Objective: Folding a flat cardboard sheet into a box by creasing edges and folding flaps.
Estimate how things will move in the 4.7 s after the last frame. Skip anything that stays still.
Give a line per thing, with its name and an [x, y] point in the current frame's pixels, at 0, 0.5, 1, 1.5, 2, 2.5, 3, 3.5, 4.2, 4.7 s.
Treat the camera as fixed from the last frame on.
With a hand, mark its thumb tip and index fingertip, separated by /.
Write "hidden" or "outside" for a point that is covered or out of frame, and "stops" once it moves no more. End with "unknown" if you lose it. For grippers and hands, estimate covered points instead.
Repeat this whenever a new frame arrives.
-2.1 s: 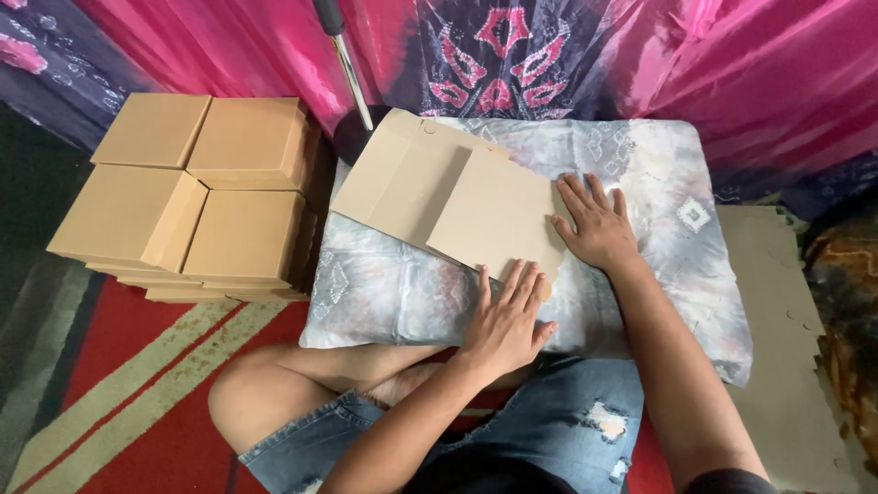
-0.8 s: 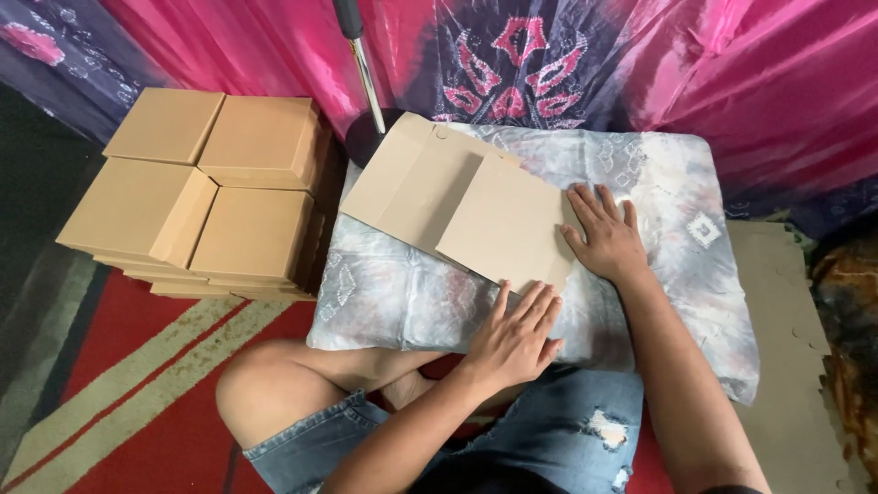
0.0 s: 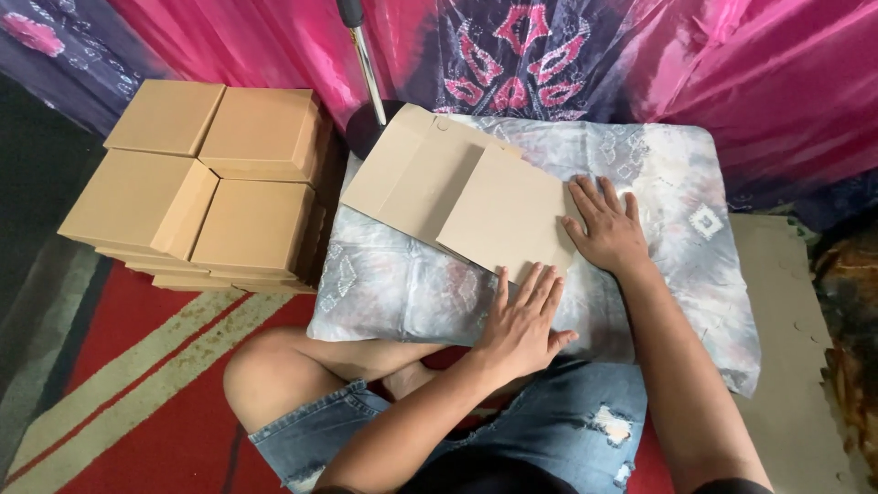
left hand: [579, 334]/[560, 279] [576, 328]/[558, 277] [584, 327]/[560, 272] [577, 330]/[560, 278] [568, 328]/[556, 279] [563, 346]/[555, 294] [565, 353]/[551, 293] stops
right hand: [564, 219]/[572, 185] [564, 219]/[572, 184] [564, 220]/[573, 185] [565, 221]/[572, 186] [564, 221]/[571, 185] [555, 228]/[552, 192] stops

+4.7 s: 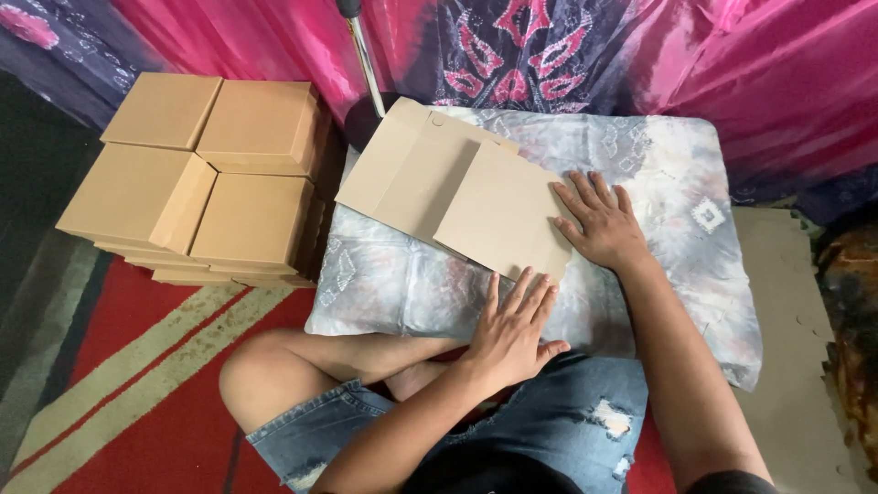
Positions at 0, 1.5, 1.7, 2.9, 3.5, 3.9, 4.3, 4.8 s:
left hand: [571, 344]/[555, 286] [499, 231]/[493, 194] [499, 230]/[493, 194] [495, 227]/[482, 191] stops
right hand: [558, 221]/[554, 184] [525, 308]/[535, 260] [521, 320]/[532, 269] [522, 298]/[540, 252] [521, 295]/[539, 250] [522, 318]/[541, 268] [517, 305]/[539, 258] [518, 302]/[540, 257]

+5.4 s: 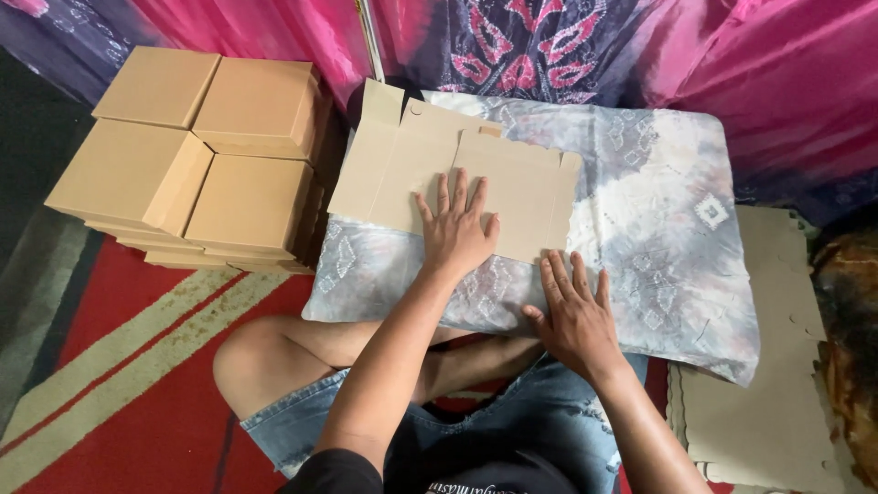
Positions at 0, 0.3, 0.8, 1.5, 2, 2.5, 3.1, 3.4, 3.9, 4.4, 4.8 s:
right hand: [521, 310]/[543, 261] [516, 286]/[542, 242] [517, 299]/[542, 253] [519, 293]/[544, 250] [518, 311]/[545, 263] [517, 284]/[544, 243] [516, 276]/[543, 235] [518, 306]/[545, 258] [517, 279]/[545, 237] [519, 283]/[545, 241] [519, 300]/[545, 253]

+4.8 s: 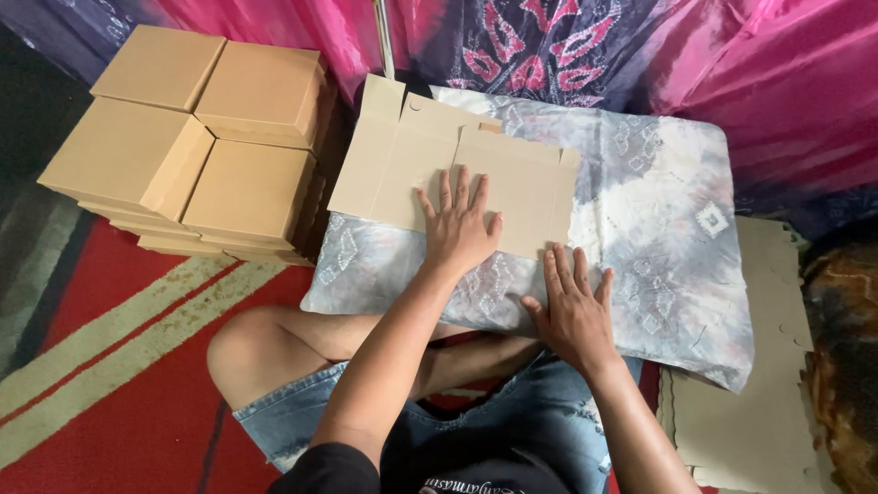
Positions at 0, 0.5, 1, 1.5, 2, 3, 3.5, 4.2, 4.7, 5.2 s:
left hand: [500, 216]/[484, 179] [499, 216]/[484, 178] [499, 216]/[484, 178] [499, 217]/[484, 179] [498, 216]/[483, 178] [495, 216]/[484, 179] [481, 210]/[483, 183] stops
right hand: [520, 298]/[547, 253] [524, 273]/[548, 235] [555, 271]/[553, 252] [551, 274]/[554, 258] [550, 274]/[554, 257] [553, 269]/[554, 255] [556, 264]/[553, 250] [551, 266]/[550, 255] [559, 260]/[553, 246] [551, 272]/[535, 249]

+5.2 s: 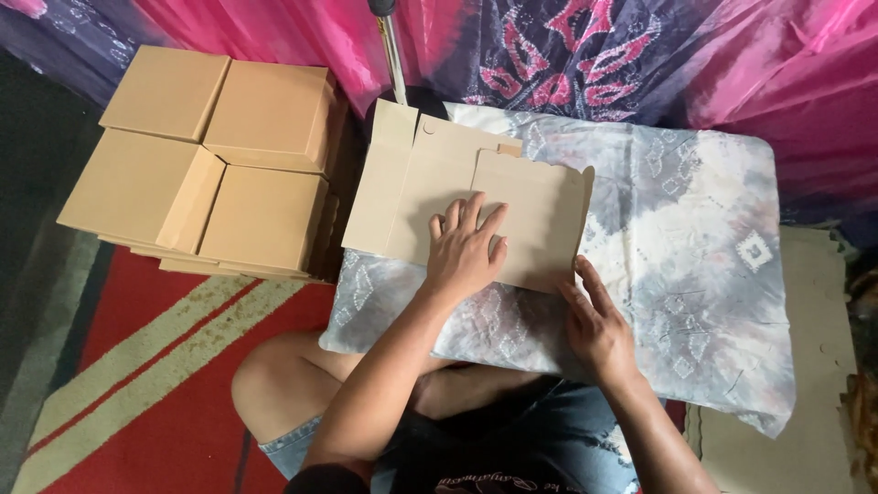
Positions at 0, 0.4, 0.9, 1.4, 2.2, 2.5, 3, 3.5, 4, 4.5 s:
left hand: [501, 241]/[504, 210] [501, 240]/[504, 209] [502, 240]/[503, 209] [502, 240]/[504, 207] [501, 239]/[505, 208] [503, 238]/[505, 207] [503, 239]/[504, 209] [543, 282]/[547, 279] [563, 303]/[563, 285] [564, 289]/[555, 290]
right hand: [576, 307]/[559, 284] [569, 300]/[545, 274] [569, 305]/[546, 283] [582, 290]/[577, 292] [578, 289]/[569, 292] [559, 288]/[551, 283] [546, 280]/[561, 229] [569, 259]/[557, 224] [582, 270]/[572, 267] [577, 255]/[574, 213]

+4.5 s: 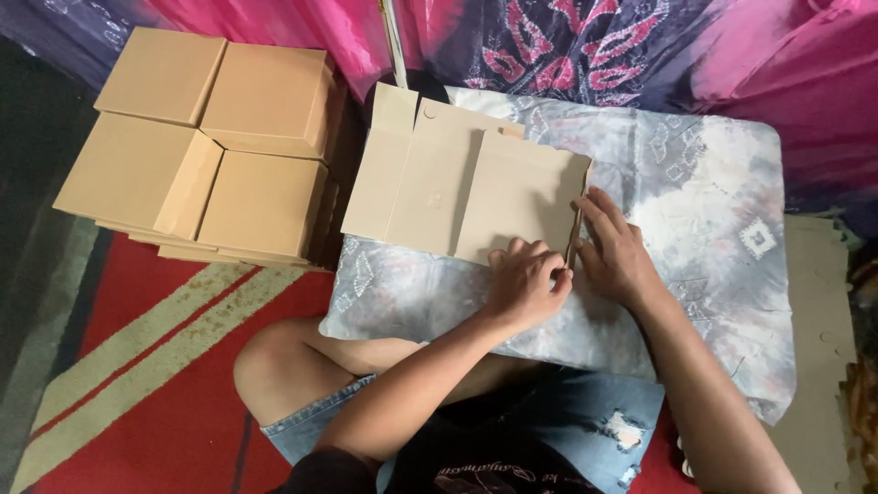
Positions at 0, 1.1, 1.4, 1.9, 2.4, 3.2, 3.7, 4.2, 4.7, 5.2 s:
left hand: [566, 276]/[557, 278] [550, 272]/[551, 252] [535, 221]/[540, 209] [517, 198]/[513, 157] stops
right hand: [580, 243]/[577, 200] [561, 233]/[573, 194] [559, 257]/[571, 215] [559, 203]/[579, 165] [546, 252]/[569, 213] [554, 251]/[571, 213] [559, 202]/[580, 167] [557, 223]/[574, 186] [555, 250]/[572, 212] [555, 212]/[577, 175]

